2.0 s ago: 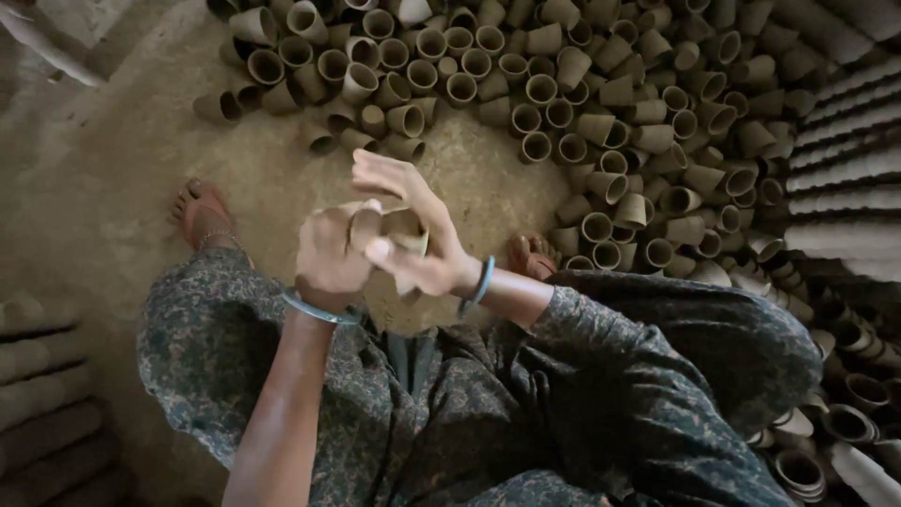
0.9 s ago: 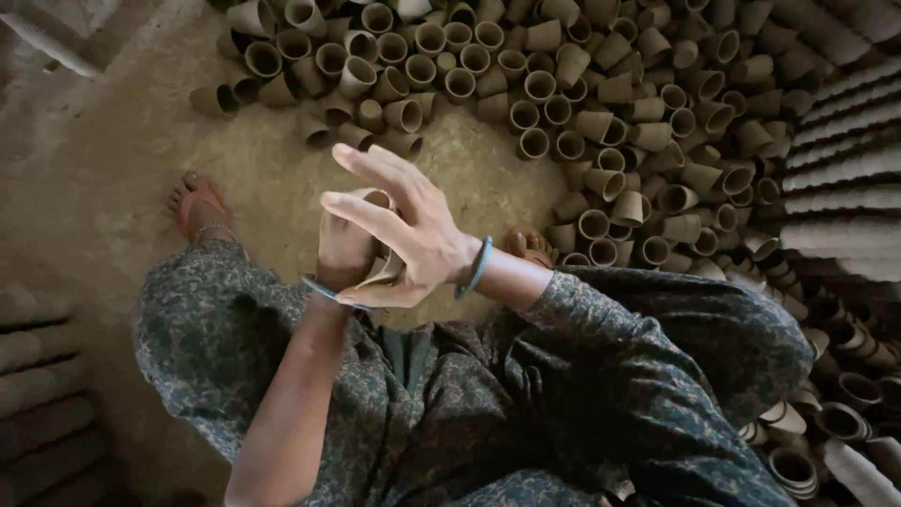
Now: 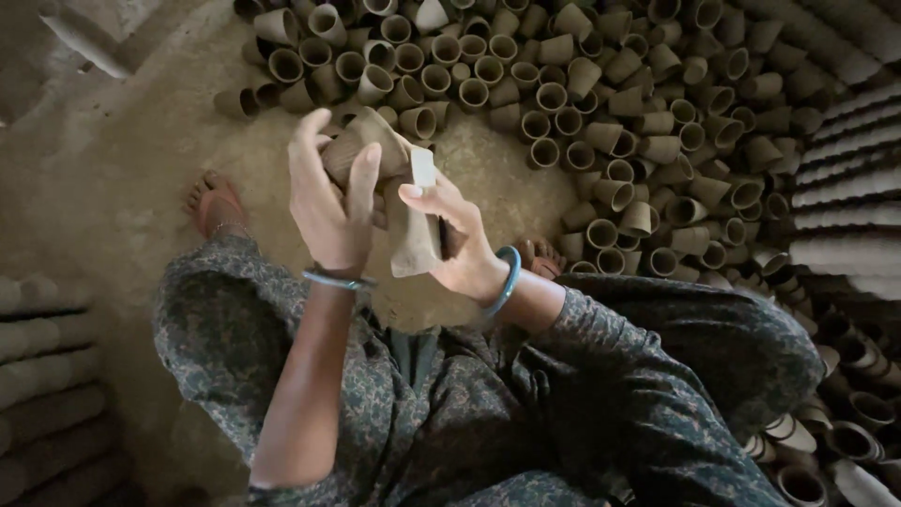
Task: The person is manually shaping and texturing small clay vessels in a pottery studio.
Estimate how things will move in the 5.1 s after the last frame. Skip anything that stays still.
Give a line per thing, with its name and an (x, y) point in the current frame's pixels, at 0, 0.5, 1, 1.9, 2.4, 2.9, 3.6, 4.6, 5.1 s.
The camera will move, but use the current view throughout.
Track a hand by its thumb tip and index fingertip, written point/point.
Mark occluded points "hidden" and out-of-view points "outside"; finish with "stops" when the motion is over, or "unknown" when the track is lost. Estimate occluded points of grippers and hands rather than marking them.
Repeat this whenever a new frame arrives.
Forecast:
small clay cup: (360, 149) (316, 138) (333, 137) (355, 146) (340, 146) (339, 137) (339, 124) (356, 148) (311, 151)
square sheet of sandpaper: (412, 218) (418, 154) (389, 139) (385, 159) (366, 165) (360, 148) (369, 120) (411, 149) (355, 170)
left hand: (366, 151)/(324, 118) (303, 151)/(293, 145) (357, 161)/(356, 159) (357, 170)/(357, 161) (342, 162)/(348, 161) (338, 150)/(347, 143) (356, 157)/(352, 134) (315, 136)/(325, 108) (261, 140)/(323, 151)
right hand: (422, 212)/(403, 176) (453, 127)/(423, 98) (380, 199)/(366, 139) (394, 173)/(383, 119) (383, 186)/(369, 138) (390, 184)/(367, 145) (374, 188)/(361, 140) (428, 118)/(415, 147) (380, 213)/(352, 175)

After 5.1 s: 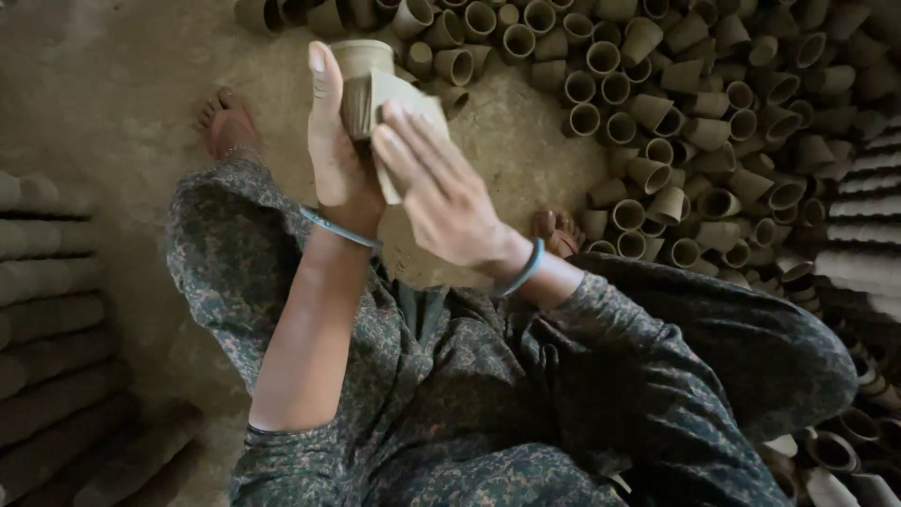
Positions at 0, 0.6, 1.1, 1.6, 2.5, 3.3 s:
small clay cup: (360, 85) (366, 87) (394, 73) (391, 69) (364, 77) (283, 110)
square sheet of sandpaper: (401, 115) (401, 95) (429, 109) (429, 124) (403, 114) (441, 52)
left hand: (309, 62)/(372, 87) (343, 75)/(353, 64) (393, 84)/(370, 26) (410, 93)/(363, 32) (326, 65)/(353, 39) (215, 103)/(303, 88)
right hand: (419, 168)/(398, 120) (414, 152)/(400, 95) (437, 119)/(441, 64) (442, 115)/(438, 66) (413, 162)/(396, 105) (495, 16)/(479, 9)

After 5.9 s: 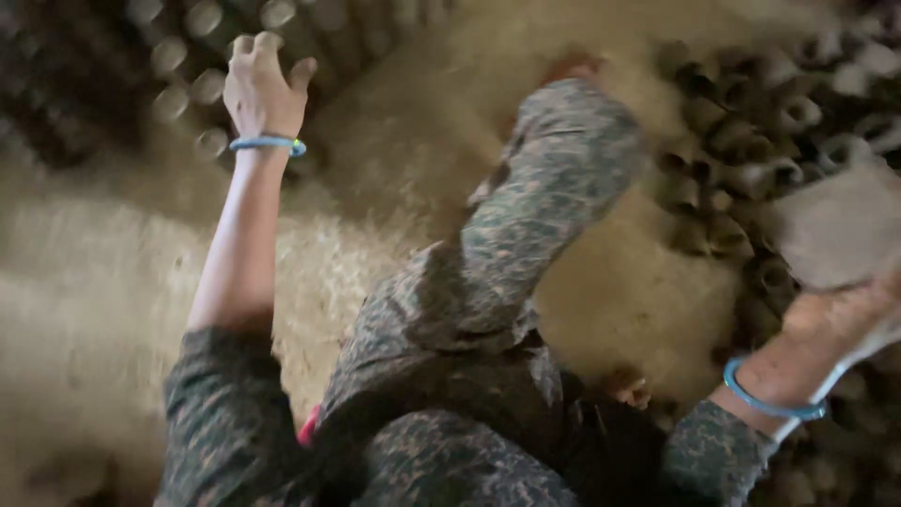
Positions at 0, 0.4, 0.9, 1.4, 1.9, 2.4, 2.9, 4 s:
square sheet of sandpaper: (838, 228) (867, 261) (787, 264) (709, 375) (815, 258) (854, 277) (800, 264) (785, 282)
small clay cup: hidden hidden hidden (717, 391) (845, 260) (887, 227) (761, 244) (738, 235)
left hand: (306, 68)/(275, 43) (838, 118)/(846, 24) outside/(898, 193) (850, 190)/(823, 228) (809, 180)/(816, 127) (815, 110)/(774, 153) (743, 184)/(747, 206) (722, 210)/(748, 206)
right hand: outside (845, 283)/(895, 269) (756, 290)/(789, 268) (710, 380)/(707, 384) (815, 276)/(836, 254) (836, 256)/outside (688, 290)/(798, 255) (719, 266)/(882, 243)

